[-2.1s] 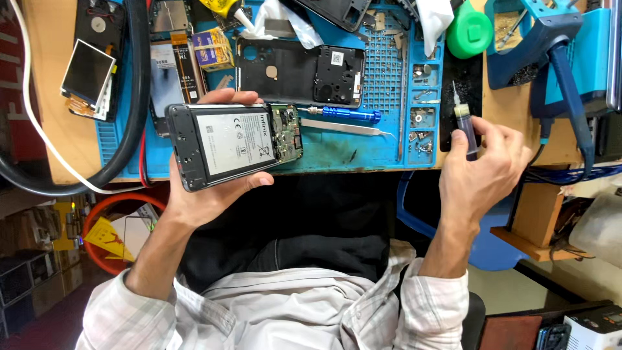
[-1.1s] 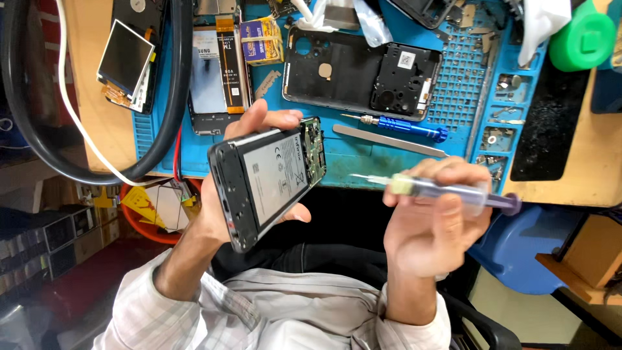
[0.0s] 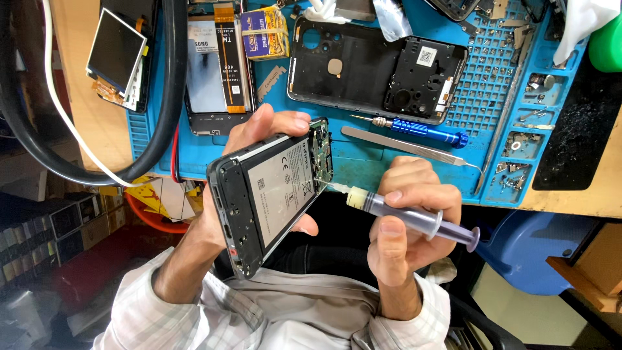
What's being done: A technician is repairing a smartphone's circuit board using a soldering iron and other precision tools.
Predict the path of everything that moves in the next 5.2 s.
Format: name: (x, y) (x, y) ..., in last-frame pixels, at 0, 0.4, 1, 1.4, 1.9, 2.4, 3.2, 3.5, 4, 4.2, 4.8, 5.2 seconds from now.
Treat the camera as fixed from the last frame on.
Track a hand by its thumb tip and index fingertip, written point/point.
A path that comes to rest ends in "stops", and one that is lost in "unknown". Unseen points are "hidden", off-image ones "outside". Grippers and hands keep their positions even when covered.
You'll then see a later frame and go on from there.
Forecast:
opened Infinix smartphone: (272, 192) (271, 192) (271, 192) (271, 191) (268, 189) (269, 190) (267, 190) (268, 190) (264, 191) (248, 183) (240, 195) (237, 202)
purple flux syringe: (408, 216) (419, 213) (412, 199) (415, 200) (420, 209) (408, 209) (406, 214) (406, 225) (478, 210) (605, 189) outside outside
left hand: (312, 230)/(261, 111) (312, 229)/(260, 110) (314, 231)/(262, 111) (314, 230)/(262, 110) (312, 226)/(256, 108) (312, 225)/(257, 107) (314, 227)/(259, 108) (312, 227)/(258, 108) (308, 227)/(256, 108) (297, 221)/(247, 107) (288, 232)/(234, 126) (281, 243)/(226, 128)
right hand: (392, 220)/(397, 202) (407, 203)/(415, 193) (400, 184)/(406, 186) (402, 182)/(413, 187) (399, 210)/(420, 196) (387, 209)/(407, 196) (388, 212)/(410, 200) (382, 218)/(407, 205) (467, 235)/(503, 210) (593, 220)/outside outside outside

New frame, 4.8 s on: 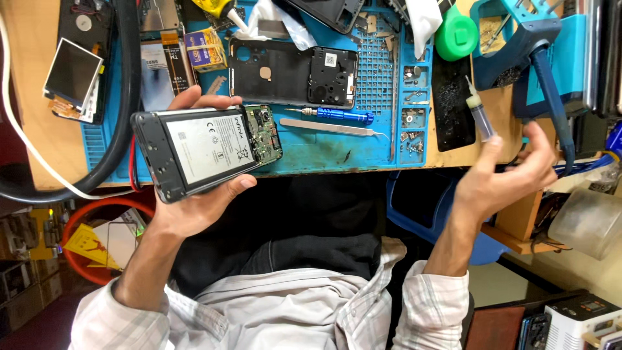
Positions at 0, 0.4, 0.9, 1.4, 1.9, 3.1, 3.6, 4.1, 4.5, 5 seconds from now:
opened Infinix smartphone: (206, 149) (205, 153) (207, 149) (206, 148) (95, 175) (135, 167) (162, 167) (181, 155) (189, 155) (190, 157)
blue soldering iron: (550, 95) (562, 89) (555, 159) (470, 153) (458, 165) (394, 143) (396, 154) (395, 152) (390, 151) (384, 152)
purple and yellow solder wire box: (206, 50) (206, 50) (206, 50) (206, 50) (206, 50) (345, 112) (363, 133) (359, 110) stops
left hand: (248, 178)/(196, 94) (244, 184)/(191, 95) (246, 180)/(194, 93) (245, 180)/(195, 89) (166, 213)/(41, 94) (183, 203)/(104, 99) (207, 203)/(133, 99) (224, 193)/(160, 88) (233, 195)/(170, 90) (230, 198)/(174, 94)
right hand: (498, 141)/(529, 127) (576, 109)/(581, 96) (583, 209)/(579, 150) (479, 152)/(474, 138) (457, 162)/(459, 157) (342, 126)/(376, 106) (350, 140)/(384, 135) (347, 130)/(386, 119) (377, 125)/(379, 134) (380, 136)/(367, 117)

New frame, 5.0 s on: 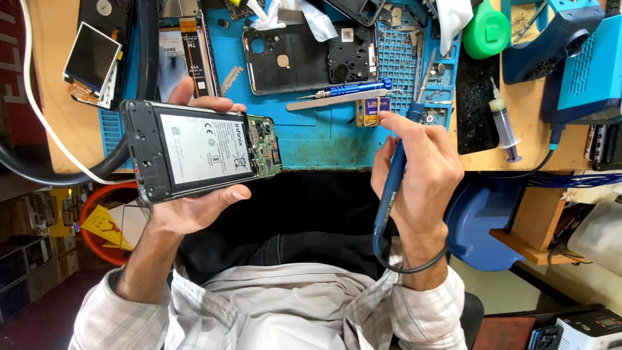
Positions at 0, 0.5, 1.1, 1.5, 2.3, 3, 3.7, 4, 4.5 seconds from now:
opened Infinix smartphone: (201, 149) (201, 150) (215, 153) stops
blue soldering iron: (400, 154) (399, 162) (454, 204) (453, 208) (457, 207) stops
left hand: (240, 193)/(188, 84) (240, 195)/(182, 86) (250, 192)/(200, 91) stops
right hand: (397, 137)/(384, 116) (403, 165)/(380, 126) (449, 197)/(452, 186) (447, 194)/(450, 194) (452, 187)/(451, 196) stops

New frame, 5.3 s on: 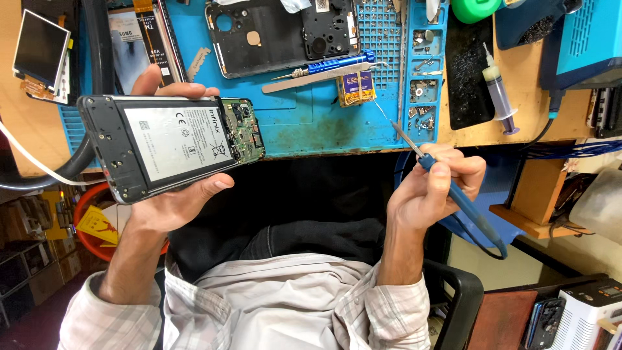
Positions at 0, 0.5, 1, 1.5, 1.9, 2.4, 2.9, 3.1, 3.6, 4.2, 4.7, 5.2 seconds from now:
opened Infinix smartphone: (172, 144) (172, 143) (173, 144) (173, 144) (173, 144) (184, 131) (214, 143) (216, 147) (215, 135) (214, 152) (215, 137) (214, 138)
blue soldering iron: (448, 183) (437, 191) (434, 192) (435, 192) (433, 190) (382, 179) (350, 177) (349, 179) (338, 182) stops
left hand: (223, 181)/(155, 73) (224, 181)/(156, 73) (222, 182)/(155, 73) (224, 179)/(155, 72) (223, 180)/(155, 72) (231, 177)/(160, 55) (258, 180)/(198, 66) (259, 186)/(198, 71) (259, 176)/(202, 64) (258, 176)/(238, 97) (259, 176)/(207, 70) (260, 175)/(208, 70)
right hand: (442, 166)/(446, 174) (423, 177)/(438, 178) (419, 178)/(434, 177) (419, 176)/(433, 176) (416, 175)/(430, 175) (364, 171)/(376, 166) (328, 170)/(337, 165) (327, 171)/(335, 169) (315, 177)/(324, 172) stops

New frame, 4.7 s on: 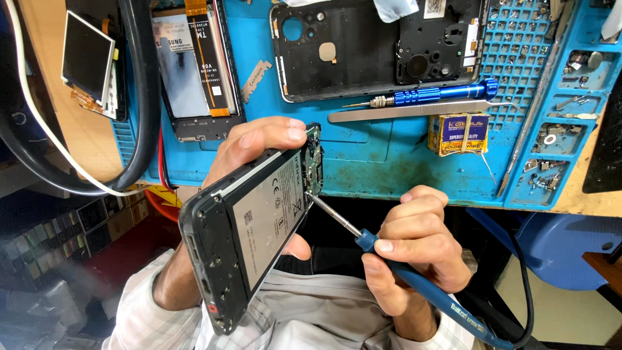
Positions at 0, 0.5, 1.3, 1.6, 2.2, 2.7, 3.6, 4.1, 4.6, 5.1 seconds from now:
blue soldering iron: (406, 273) (406, 272) (405, 271) (405, 271) (406, 271) (406, 271) (405, 272) (408, 274) (432, 272) (436, 267)
left hand: (306, 258)/(252, 134) (307, 256)/(254, 134) (306, 257)/(254, 133) (303, 256)/(256, 131) (304, 251)/(253, 134) (306, 252)/(254, 134) (303, 256)/(249, 132) (302, 256)/(295, 137) (295, 251)/(238, 123) (303, 253)/(293, 137)
right hand: (373, 258)/(386, 251) (372, 257)/(385, 251) (370, 255)/(381, 251) (369, 254)/(380, 251) (369, 254)/(380, 250) (370, 253)/(382, 249) (367, 256)/(378, 250) (372, 257)/(379, 253) (394, 277)/(401, 247) (415, 263)/(402, 248)

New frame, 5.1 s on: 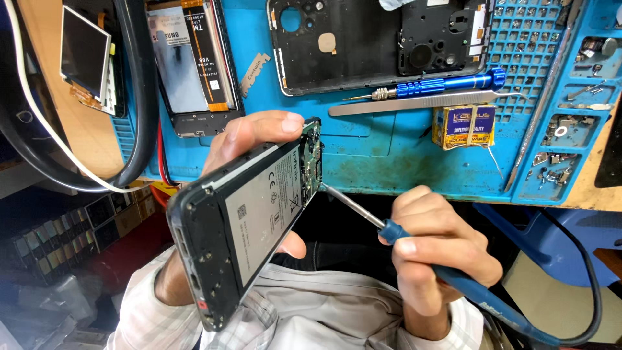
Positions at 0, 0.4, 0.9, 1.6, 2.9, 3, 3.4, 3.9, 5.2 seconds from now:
blue soldering iron: (437, 267) (418, 268) (411, 267) (411, 266) (424, 267) (424, 266) (415, 266) stops
left hand: (300, 253)/(290, 134) (304, 253)/(238, 131) (304, 252)/(245, 131) (303, 254)/(245, 134) (301, 253)/(241, 132) (305, 252)/(243, 132) stops
right hand: (415, 264)/(403, 247) (386, 252)/(395, 246) (377, 251)/(386, 244) (377, 249)/(384, 242) (392, 248)/(398, 244) (391, 248)/(399, 242) (385, 248)/(390, 239) stops

